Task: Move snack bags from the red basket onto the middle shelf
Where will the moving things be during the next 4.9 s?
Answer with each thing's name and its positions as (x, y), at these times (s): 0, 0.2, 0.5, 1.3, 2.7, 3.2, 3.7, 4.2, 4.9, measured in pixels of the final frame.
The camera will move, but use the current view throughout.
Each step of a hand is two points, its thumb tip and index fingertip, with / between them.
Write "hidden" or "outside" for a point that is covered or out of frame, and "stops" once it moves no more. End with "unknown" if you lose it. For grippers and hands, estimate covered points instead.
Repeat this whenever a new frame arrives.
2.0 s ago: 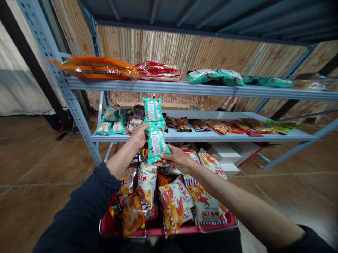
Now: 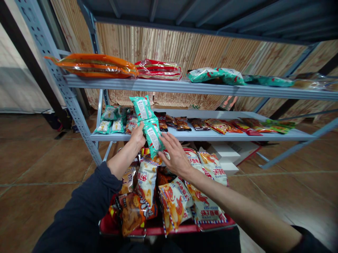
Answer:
teal twin snack pack: (148, 124) (147, 123) (150, 123) (155, 123) (155, 128) (154, 132) (153, 133) (155, 129) (147, 125)
right hand: (162, 153)/(158, 137) (159, 155)/(157, 138) (155, 152)/(158, 133) (164, 143)/(157, 125) (169, 147)/(165, 139) (168, 152)/(164, 144) (168, 153)/(165, 145) (169, 149)/(166, 143) (159, 144)/(157, 140)

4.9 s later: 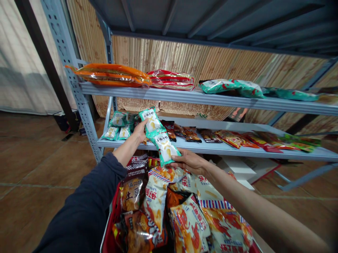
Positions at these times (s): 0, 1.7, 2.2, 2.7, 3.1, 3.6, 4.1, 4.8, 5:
teal twin snack pack: (158, 135) (126, 123) (126, 123) (126, 122) (124, 122) (120, 123) stops
right hand: (171, 158)/(168, 152) (125, 133)/(126, 130) (125, 131)/(126, 131) (125, 130)/(126, 131) (123, 129)/(124, 130) (119, 134)/(121, 131) (119, 132)/(124, 131) (117, 121)/(120, 121) (118, 124)/(121, 122)

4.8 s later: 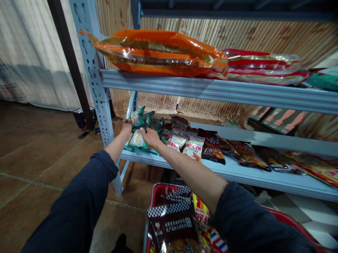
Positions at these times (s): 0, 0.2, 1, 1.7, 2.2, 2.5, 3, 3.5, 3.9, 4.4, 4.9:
left hand: (130, 120)/(131, 121) (130, 121)/(131, 123) (124, 125)/(125, 127) (127, 127)/(129, 128) (127, 125)/(128, 126) (129, 125)/(129, 126) (131, 126)/(132, 127) (139, 128)/(134, 122) (136, 130)/(132, 122) (139, 127)/(135, 120) (151, 123)/(151, 117)
right hand: (141, 128)/(144, 128) (141, 132)/(144, 129) (138, 148)/(139, 135) (138, 146)/(142, 134) (140, 142)/(145, 130) (147, 135)/(149, 128) (138, 133)/(141, 122) (139, 136)/(139, 125) (143, 139)/(142, 133) (144, 140)/(145, 134) (157, 134)/(158, 126)

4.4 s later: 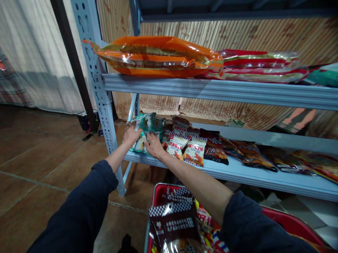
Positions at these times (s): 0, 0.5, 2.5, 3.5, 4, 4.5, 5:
left hand: (140, 129)/(136, 121) (152, 124)/(152, 118) (145, 156)/(140, 141) (140, 148)/(134, 138) (143, 146)/(139, 136) (140, 146)/(135, 136) (136, 145)/(133, 137)
right hand: (145, 141)/(146, 135) (158, 135)/(159, 127) (156, 124)/(157, 121) (154, 129)/(154, 124) (154, 129)/(154, 123) (151, 129)/(152, 120) (158, 126)/(155, 118)

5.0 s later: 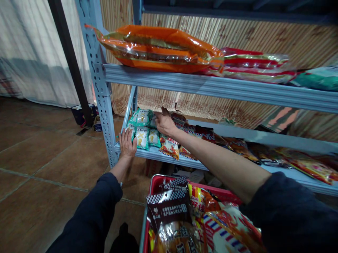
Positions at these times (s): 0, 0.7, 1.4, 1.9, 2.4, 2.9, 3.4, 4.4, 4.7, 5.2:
white shrimp snack twin pack: (221, 232) (221, 232) (221, 232) (214, 226) (225, 228) (233, 230) (240, 207) (229, 234) (230, 236) (231, 239)
left hand: (135, 139)/(132, 130) (177, 195)/(183, 189) outside/(241, 252) outside/(232, 245) outside outside outside/(225, 231) (231, 236)/(229, 224) outside/(243, 222) outside/(237, 214)
right hand: (158, 120)/(154, 113) (223, 190)/(205, 179) outside outside outside outside (302, 244)/(284, 237) outside/(278, 233) outside outside

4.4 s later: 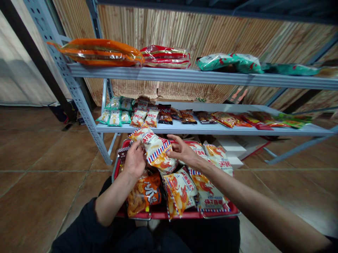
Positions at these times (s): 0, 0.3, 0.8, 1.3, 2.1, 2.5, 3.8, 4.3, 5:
white shrimp snack twin pack: (157, 151) (157, 151) (156, 151) (156, 151) (148, 143) hidden (151, 140) (147, 138) (147, 138)
left hand: (141, 140)/(145, 139) (153, 143)/(150, 136) (157, 147)/(148, 134) (157, 147)/(152, 139) (143, 145)/(139, 135) unknown
right hand: (167, 154)/(166, 139) (164, 155)/(160, 147) (164, 148)/(159, 145) (164, 147)/(162, 146) (163, 151)/(161, 139) (157, 142)/(150, 153) (154, 137)/(153, 125) (151, 138)/(150, 137) (149, 136)/(149, 134)

